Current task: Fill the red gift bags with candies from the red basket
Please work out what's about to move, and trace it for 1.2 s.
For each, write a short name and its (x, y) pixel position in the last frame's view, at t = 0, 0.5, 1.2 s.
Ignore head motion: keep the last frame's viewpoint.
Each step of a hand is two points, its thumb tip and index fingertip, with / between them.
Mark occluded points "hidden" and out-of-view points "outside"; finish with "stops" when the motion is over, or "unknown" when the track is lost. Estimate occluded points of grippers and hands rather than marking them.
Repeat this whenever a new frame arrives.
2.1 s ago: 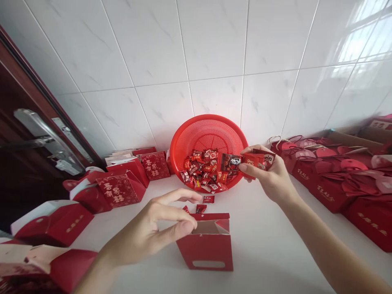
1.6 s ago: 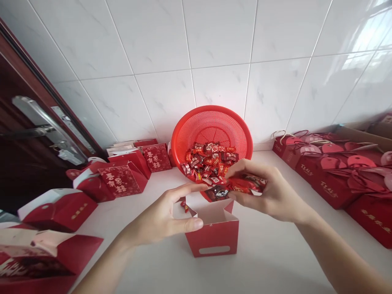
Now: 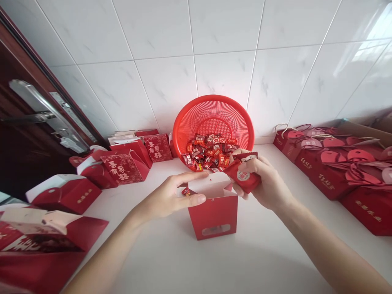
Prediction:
handful of red and dark wrapped candies: (243, 171) (218, 188) (242, 166)
right hand: (236, 166)/(241, 171) (206, 189)/(209, 186) (236, 165)/(240, 164)

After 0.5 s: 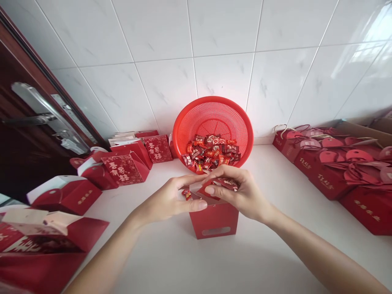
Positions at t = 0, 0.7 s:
handful of red and dark wrapped candies: (217, 188) (241, 166)
right hand: (206, 189)/(209, 186) (235, 165)/(239, 164)

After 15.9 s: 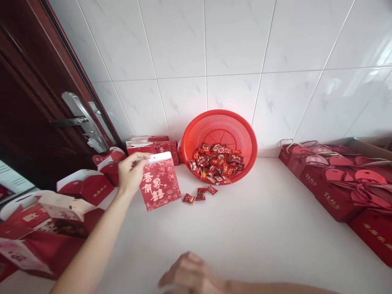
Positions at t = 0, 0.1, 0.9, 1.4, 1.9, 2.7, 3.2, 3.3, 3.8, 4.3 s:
red floral gift bag with Chinese characters: (160, 183) (168, 187) (204, 217) stops
bunch of red and white wrapped candies: hidden hidden hidden hidden hidden (213, 178) (220, 163) (216, 166) (226, 167) (226, 172)
left hand: (147, 159)/(149, 158) (158, 162)/(159, 165) (193, 189)/(193, 183) (212, 184)/(212, 180) (210, 171)/(213, 171) (207, 172)/(207, 167) (209, 174)/(212, 171) (211, 175)/(213, 172) (200, 168)/(205, 169) (191, 167)/(192, 163)
right hand: outside (176, 268)/(180, 263) (212, 238)/(217, 215) (232, 196)/(228, 199) (230, 200)/(226, 202) (231, 194)/(226, 189) (224, 162)/(225, 168) (221, 163)/(224, 170) (225, 169)/(229, 172) (225, 172)/(228, 177)

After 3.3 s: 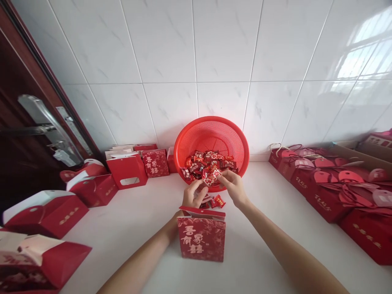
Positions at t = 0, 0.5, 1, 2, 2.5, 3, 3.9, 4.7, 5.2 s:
bunch of red and white wrapped candies: (211, 176) (222, 177) (222, 182) (219, 192) (214, 191) (216, 188) (217, 187) (220, 193) (219, 192)
left hand: (206, 185)/(208, 182) (194, 178)/(199, 179) (184, 178)/(185, 173) (203, 181)/(203, 179) (207, 187)/(210, 188) (210, 189)/(209, 182) (210, 188)/(209, 181) (192, 175)/(195, 170) (197, 161)/(200, 154)
right hand: (217, 173)/(219, 179) (221, 178)/(225, 182) (221, 182)/(225, 186) (217, 188)/(218, 190) (216, 186)/(217, 189) (212, 194)/(216, 192) (213, 192)/(214, 189) (212, 195)/(216, 196) (211, 194)/(214, 196)

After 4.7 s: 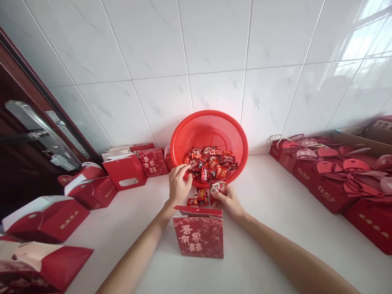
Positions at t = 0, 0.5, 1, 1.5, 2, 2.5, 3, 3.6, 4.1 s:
red wrapped candy with white label: hidden hidden hidden hidden (209, 152) (207, 154) (200, 162) hidden hidden
left hand: (190, 173)/(192, 167) (194, 159)/(197, 151) (204, 159)/(204, 150) (209, 156)/(208, 144) (208, 154)/(207, 145) (203, 155)/(203, 149) (201, 160)/(205, 156) (227, 168)/(238, 159) (219, 161)/(227, 152)

